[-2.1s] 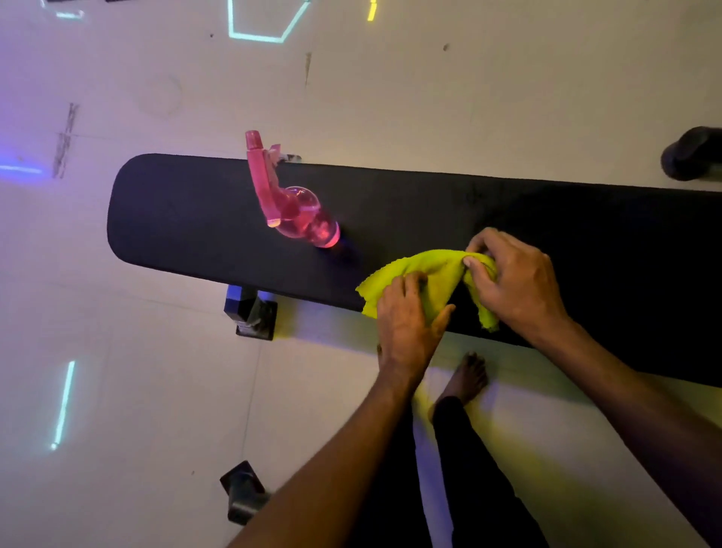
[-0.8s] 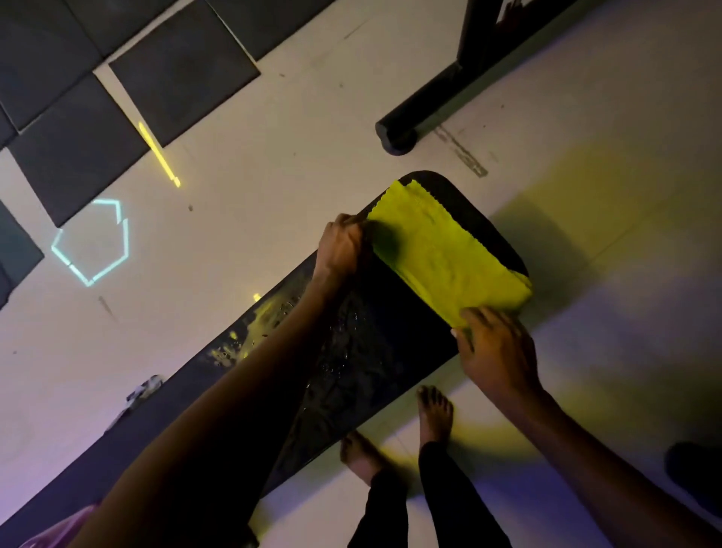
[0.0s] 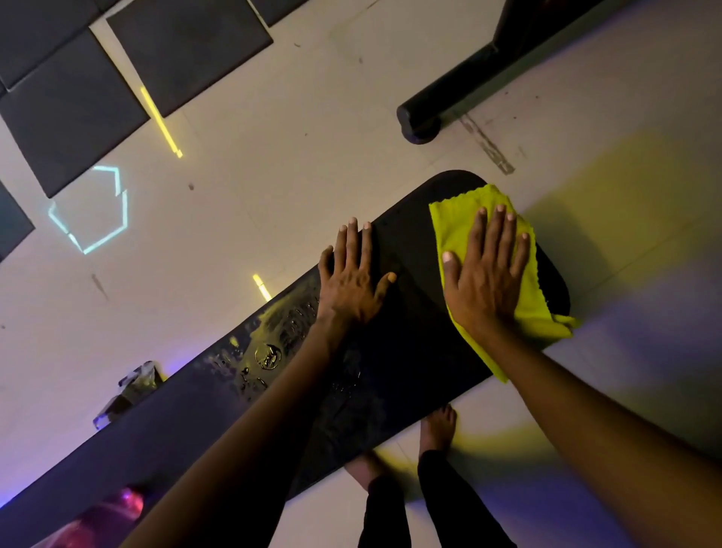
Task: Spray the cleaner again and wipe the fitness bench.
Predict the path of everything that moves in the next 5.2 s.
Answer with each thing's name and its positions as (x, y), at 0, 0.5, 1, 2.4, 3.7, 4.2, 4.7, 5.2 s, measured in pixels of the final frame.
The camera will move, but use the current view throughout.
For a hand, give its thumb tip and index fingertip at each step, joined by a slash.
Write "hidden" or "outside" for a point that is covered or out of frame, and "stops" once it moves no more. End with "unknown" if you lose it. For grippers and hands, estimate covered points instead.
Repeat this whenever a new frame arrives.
yellow cleaning cloth: (492, 271) (485, 255) (504, 314) (446, 275) (427, 291) (436, 332) (434, 319) (378, 304)
left hand: (391, 270)/(363, 226) (389, 269)/(360, 226) (394, 268)/(362, 228) (338, 318)/(312, 279) (335, 338)/(311, 299) (337, 357)/(315, 317) (327, 367)/(303, 328) (286, 381)/(254, 345)
right hand: (451, 250)/(489, 213) (449, 223)/(480, 178) (477, 288)/(533, 283) (378, 262)/(378, 215) (381, 286)/(392, 239) (413, 350)/(421, 300) (385, 323)/(386, 275) (344, 308)/(329, 264)

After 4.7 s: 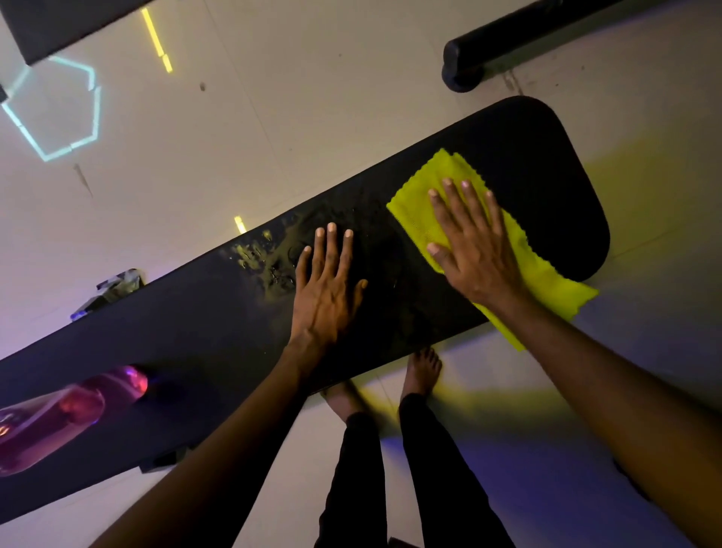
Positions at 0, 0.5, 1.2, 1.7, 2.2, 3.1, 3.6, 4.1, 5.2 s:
yellow cleaning cloth: (483, 243) (428, 219) (397, 225) (383, 225) (368, 243) (393, 295) (378, 282) (345, 278) (304, 284)
left hand: (362, 277)/(343, 233) (318, 283)/(288, 243) (291, 299)/(261, 261) (284, 306)/(257, 268) (282, 311)/(257, 274) (286, 313)/(257, 275) (269, 322)/(234, 287) (252, 339)/(213, 307) (245, 356)/(205, 328)
right hand: (430, 241)/(441, 192) (390, 220)/(385, 169) (346, 219)/(357, 172) (346, 233)/(344, 181) (340, 257)/(323, 214) (375, 326)/(392, 279) (343, 299)/(361, 253) (296, 291)/(305, 240) (273, 304)/(270, 256)

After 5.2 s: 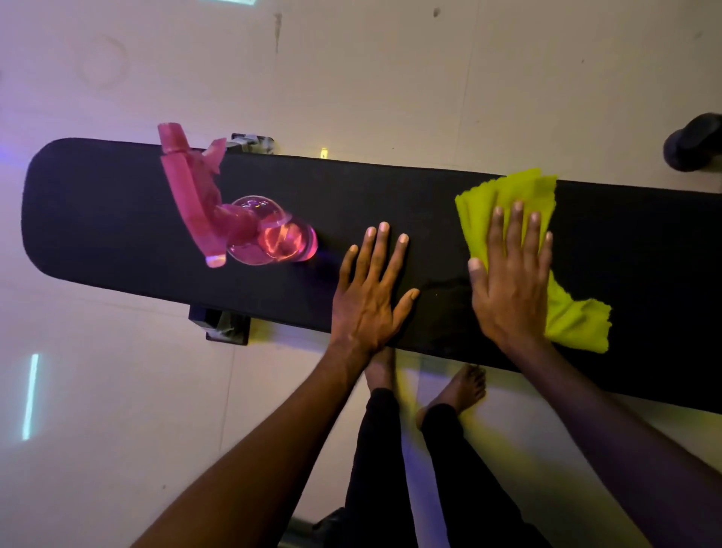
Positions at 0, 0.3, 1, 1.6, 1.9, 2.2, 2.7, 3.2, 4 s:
yellow cleaning cloth: (525, 258) (481, 225) (490, 248) (531, 283) (507, 308) (540, 312) (503, 296) (478, 287) (433, 290)
left hand: (410, 285)/(395, 237) (398, 288)/(370, 240) (390, 293)/(366, 247) (398, 303)/(376, 257) (420, 317)/(406, 268) (420, 318)/(406, 270) (396, 315)/(384, 268) (391, 318)/(379, 272) (369, 331)/(337, 286)
right hand: (476, 256)/(504, 211) (430, 229)/(427, 179) (451, 251)/(469, 202) (499, 281)/(530, 238) (464, 323)/(502, 284) (519, 299)/(567, 265) (458, 280)/(474, 236) (430, 268)/(460, 219) (399, 303)/(400, 253)

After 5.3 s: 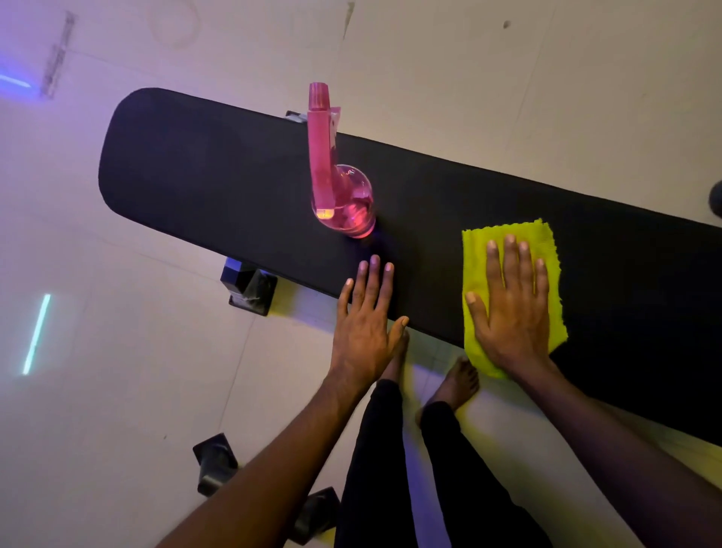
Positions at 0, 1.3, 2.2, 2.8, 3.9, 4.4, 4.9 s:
yellow cleaning cloth: (513, 296) (471, 266) (456, 262) (461, 281) (538, 304) (486, 275) (434, 262)
left hand: (404, 316)/(384, 267) (403, 278)/(398, 269) (424, 267)/(420, 275) (447, 276)/(447, 284) (481, 280)/(485, 270) (422, 234)/(422, 239) (365, 227)/(279, 152)
right hand: (475, 289)/(501, 245) (508, 263)/(512, 243) (455, 268)/(472, 272) (481, 289)/(482, 277) (565, 309)/(567, 299) (500, 262)/(494, 244) (444, 248)/(443, 227)

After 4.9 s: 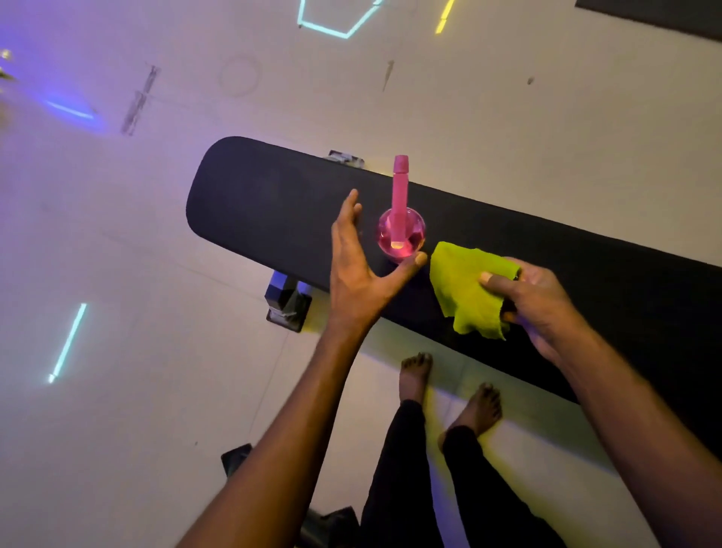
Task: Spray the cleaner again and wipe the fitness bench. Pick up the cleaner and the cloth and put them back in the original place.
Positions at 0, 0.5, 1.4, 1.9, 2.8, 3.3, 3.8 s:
yellow cleaning cloth: (470, 287) (489, 286) hidden hidden hidden outside outside
pink spray bottle: (400, 224) (415, 210) hidden hidden hidden outside outside
left hand: (420, 257)/(354, 197) (430, 204)/(420, 162) unknown
right hand: (480, 276)/(479, 258) (498, 276)/(498, 261) unknown

